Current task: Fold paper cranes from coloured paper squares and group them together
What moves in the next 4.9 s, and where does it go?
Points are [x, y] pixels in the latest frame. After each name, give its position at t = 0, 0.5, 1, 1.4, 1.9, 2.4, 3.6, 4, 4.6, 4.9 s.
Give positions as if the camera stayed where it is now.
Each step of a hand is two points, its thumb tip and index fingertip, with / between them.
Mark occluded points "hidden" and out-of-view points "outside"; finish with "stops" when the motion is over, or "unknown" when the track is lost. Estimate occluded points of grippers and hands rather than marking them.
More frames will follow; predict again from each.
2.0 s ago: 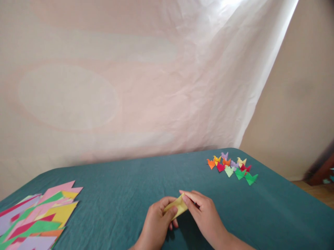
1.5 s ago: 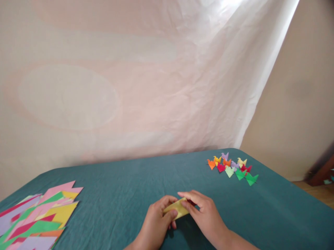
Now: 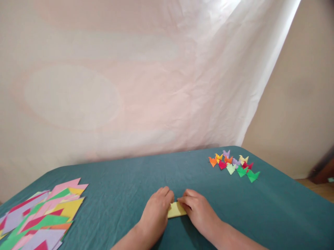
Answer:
pale yellow paper square: [176, 210] [177, 208] [177, 209] [180, 207] [179, 210] hidden [170, 218] [171, 223] [166, 229] [174, 226]
left hand: [166, 206]/[173, 208] [172, 209]/[176, 214] [171, 214]/[181, 215] [171, 218]/[182, 223] [167, 220]/[173, 228] unknown
right hand: [183, 202]/[177, 207] [181, 218]/[177, 221] [188, 219]/[185, 222] [189, 217]/[185, 222] [193, 215]/[193, 223] [198, 211]/[191, 223] [174, 236]/[173, 239] [178, 249]/outside [186, 208]/[178, 212] [180, 213]/[175, 205]

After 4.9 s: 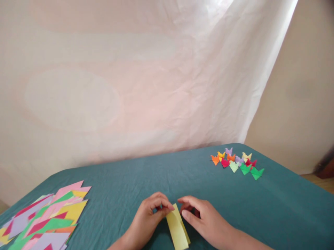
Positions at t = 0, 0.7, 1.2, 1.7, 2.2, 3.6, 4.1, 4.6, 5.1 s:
pale yellow paper square: [177, 228] [185, 212] [178, 212] [179, 213] [179, 220] [176, 201] [177, 201] [181, 189] [179, 193]
left hand: [169, 209]/[174, 211] [169, 205]/[172, 212] [177, 216]/[173, 191] [178, 218]/[180, 205] [178, 216]/[180, 209] [150, 198]/[153, 204] unknown
right hand: [184, 214]/[178, 206] [187, 200]/[183, 204] [186, 202]/[180, 191] [185, 206]/[182, 190] [186, 205]/[183, 198] [186, 205]/[182, 207] [188, 203]/[187, 207] [189, 194]/[188, 201] [186, 199]/[189, 205]

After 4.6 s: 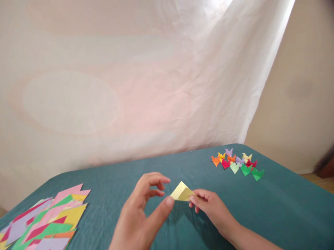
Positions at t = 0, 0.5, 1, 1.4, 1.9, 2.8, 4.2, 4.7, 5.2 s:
pale yellow paper square: [182, 192] [180, 196] [184, 202] [177, 194] [186, 208] [183, 202] [183, 200] [178, 195] [182, 200]
right hand: [190, 197]/[189, 205] [188, 202]/[190, 209] [186, 209]/[188, 210] [190, 199]/[190, 207] [189, 202]/[186, 196] [195, 206]/[186, 203] [188, 209]/[192, 210] [191, 202]/[189, 193] [192, 195]/[188, 193]

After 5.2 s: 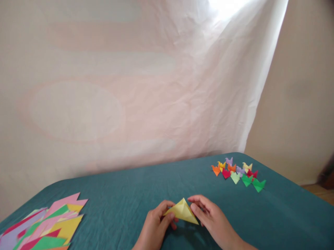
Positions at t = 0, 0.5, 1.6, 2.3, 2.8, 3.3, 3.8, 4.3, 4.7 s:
pale yellow paper square: [183, 211] [183, 221] [183, 212] [182, 203] [181, 206] [182, 208] [182, 208] [182, 209] [182, 211]
left hand: [175, 212]/[178, 212] [179, 214]/[168, 196] [183, 220]/[180, 213] [178, 211]/[174, 218] [178, 210]/[173, 220] [178, 212]/[173, 220] [179, 213]/[173, 221] [178, 212]/[171, 221] [180, 215]/[171, 195]
right hand: [193, 206]/[189, 204] [190, 212]/[191, 218] [190, 218]/[183, 213] [189, 211]/[186, 215] [191, 208]/[190, 216] [191, 208]/[195, 218] [191, 208]/[196, 218] [191, 208]/[197, 218] [191, 210]/[193, 206]

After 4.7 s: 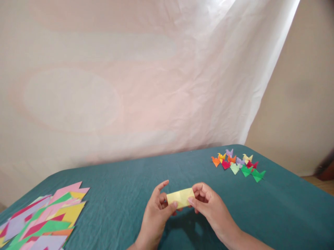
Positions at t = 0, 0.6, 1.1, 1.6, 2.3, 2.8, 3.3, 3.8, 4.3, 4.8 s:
pale yellow paper square: [181, 199] [181, 207] [181, 209] [185, 202] [185, 201] [183, 203] [183, 209] [183, 213] [179, 203] [178, 204]
left hand: [178, 202]/[170, 184] [183, 202]/[186, 209] [182, 202]/[187, 206] [181, 201]/[189, 195] [177, 198]/[185, 192] [178, 199]/[184, 199] [177, 202]/[184, 202] [176, 204]/[178, 212] [169, 200]/[173, 199] [175, 201]/[181, 206]
right hand: [189, 198]/[192, 195] [187, 202]/[184, 193] [188, 197]/[183, 196] [193, 191]/[187, 188] [194, 190]/[187, 187] [192, 194]/[187, 189] [189, 201]/[182, 200] [188, 201]/[180, 200] [185, 196]/[177, 198] [184, 205]/[181, 213]

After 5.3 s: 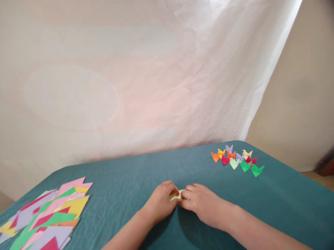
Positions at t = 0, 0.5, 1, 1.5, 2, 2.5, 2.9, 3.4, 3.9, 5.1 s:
pale yellow paper square: [178, 196] [179, 197] [178, 197] [178, 198] [178, 197] [178, 199] [177, 189] [177, 194] [175, 195] [174, 190]
left hand: [174, 198]/[179, 198] [171, 203]/[178, 197] [166, 205]/[176, 198] [163, 206]/[174, 197] [158, 204]/[169, 197] [173, 206]/[176, 193] [169, 194]/[174, 195] [169, 197]/[173, 202] [167, 204]/[171, 202] [165, 195]/[171, 192]
right hand: [187, 206]/[185, 209] [189, 203]/[186, 208] [192, 202]/[190, 209] [194, 201]/[190, 209] [199, 197]/[192, 207] [186, 195]/[184, 193] [184, 193]/[184, 198] [195, 196]/[182, 193] [185, 206]/[180, 196] [188, 194]/[184, 194]

